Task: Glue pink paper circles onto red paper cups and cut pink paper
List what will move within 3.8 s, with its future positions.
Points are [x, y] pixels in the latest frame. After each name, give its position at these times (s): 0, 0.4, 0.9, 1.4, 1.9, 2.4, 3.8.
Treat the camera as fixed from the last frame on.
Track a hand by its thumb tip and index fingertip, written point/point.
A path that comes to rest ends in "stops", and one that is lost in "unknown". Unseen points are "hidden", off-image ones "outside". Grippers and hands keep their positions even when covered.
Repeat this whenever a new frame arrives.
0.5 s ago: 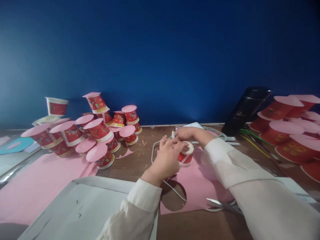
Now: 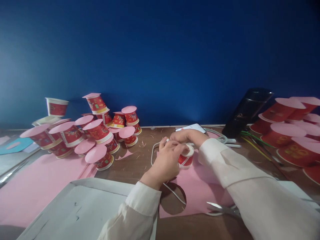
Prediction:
red paper cup with white base: [186, 155] [186, 155] [185, 155] [187, 152] [188, 153] [188, 154] [179, 149]
white pen: [177, 133] [179, 131] [204, 166] [188, 169] [193, 171] [203, 166] [229, 158]
left hand: [175, 160]/[187, 151] [174, 160]/[187, 151] [175, 159]/[186, 149] [177, 158]/[187, 149] [177, 159]/[188, 149] [177, 160]/[188, 149] [174, 154]/[186, 139]

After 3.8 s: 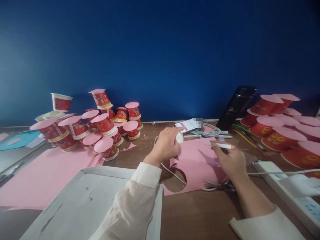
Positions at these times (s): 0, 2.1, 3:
red paper cup with white base: [178, 140] [149, 130] [150, 132]
white pen: [222, 145] [245, 140] [233, 146]
pink paper sheet with round cutouts: [196, 165] [196, 165] [203, 163]
left hand: [175, 142]/[185, 129] [155, 127]/[140, 120] [180, 151]/[177, 140]
right hand: [213, 143]/[211, 144] [236, 144]/[238, 138] [253, 154]/[253, 155]

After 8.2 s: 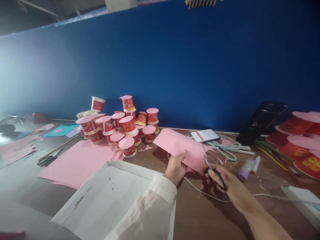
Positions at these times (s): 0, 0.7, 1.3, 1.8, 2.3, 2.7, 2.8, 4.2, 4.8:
right hand: [208, 169]/[203, 168] [204, 169]/[203, 169] [205, 169]/[203, 168] [205, 170]/[202, 169] [206, 171]/[202, 169] [206, 172]/[202, 171] [205, 172]/[202, 170] [204, 176]/[202, 171] [202, 177]/[200, 173]

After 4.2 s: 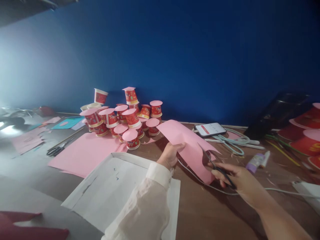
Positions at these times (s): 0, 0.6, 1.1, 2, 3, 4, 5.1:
pink paper sheet with round cutouts: [187, 143] [189, 145] [188, 146] [187, 146] [187, 150] [187, 152] [187, 155]
black-handled scissors: [217, 169] [216, 170] [216, 170] [215, 171] [215, 172] [215, 174] [215, 176]
left hand: [189, 142]/[184, 140] [190, 145]/[187, 141] [190, 145]/[187, 141] [190, 147]/[186, 142] [188, 151]/[185, 142] [189, 153]/[187, 145] [189, 157]/[187, 148]
right hand: [210, 169]/[206, 164] [208, 170]/[204, 166] [209, 171]/[204, 167] [209, 173]/[205, 168] [209, 176]/[205, 170] [211, 179]/[206, 172] [211, 182]/[205, 177]

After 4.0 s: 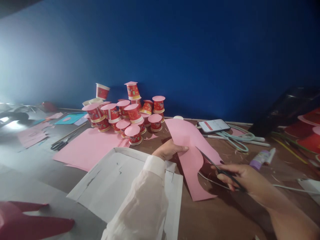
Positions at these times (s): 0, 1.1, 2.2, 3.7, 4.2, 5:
pink paper sheet with round cutouts: [190, 147] [190, 150] [190, 152] [195, 138] [197, 131] [201, 138]
black-handled scissors: [218, 170] [218, 172] [217, 173] [221, 164] [217, 161] [222, 168]
left hand: [193, 149]/[190, 141] [192, 152]/[190, 144] [193, 155]/[193, 147] [195, 144]/[195, 141] [199, 139]/[195, 140] [197, 141]/[194, 140]
right hand: [214, 175]/[209, 168] [215, 178]/[208, 173] [213, 179]/[209, 179] [214, 166]/[210, 160] [210, 163]/[209, 159] [219, 166]/[211, 162]

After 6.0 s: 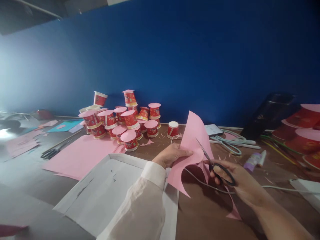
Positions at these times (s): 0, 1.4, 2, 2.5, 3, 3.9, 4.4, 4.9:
pink paper sheet with round cutouts: [193, 148] [191, 148] [191, 149] [191, 150] [191, 151] [192, 153] [192, 154] [192, 157]
black-handled scissors: [213, 165] [211, 167] [212, 168] [211, 169] [211, 169] [211, 170] [212, 172] [212, 173]
left hand: [197, 153]/[193, 153] [195, 152]/[192, 153] [194, 153]/[191, 153] [194, 157]/[193, 157] [193, 158]/[192, 156] [193, 158]/[191, 157] [193, 161]/[191, 160] [195, 163]/[192, 161]
right hand: [210, 164]/[202, 163] [208, 168]/[207, 173] [208, 170]/[203, 167] [206, 174]/[201, 169] [207, 174]/[201, 169] [207, 176]/[202, 170] stops

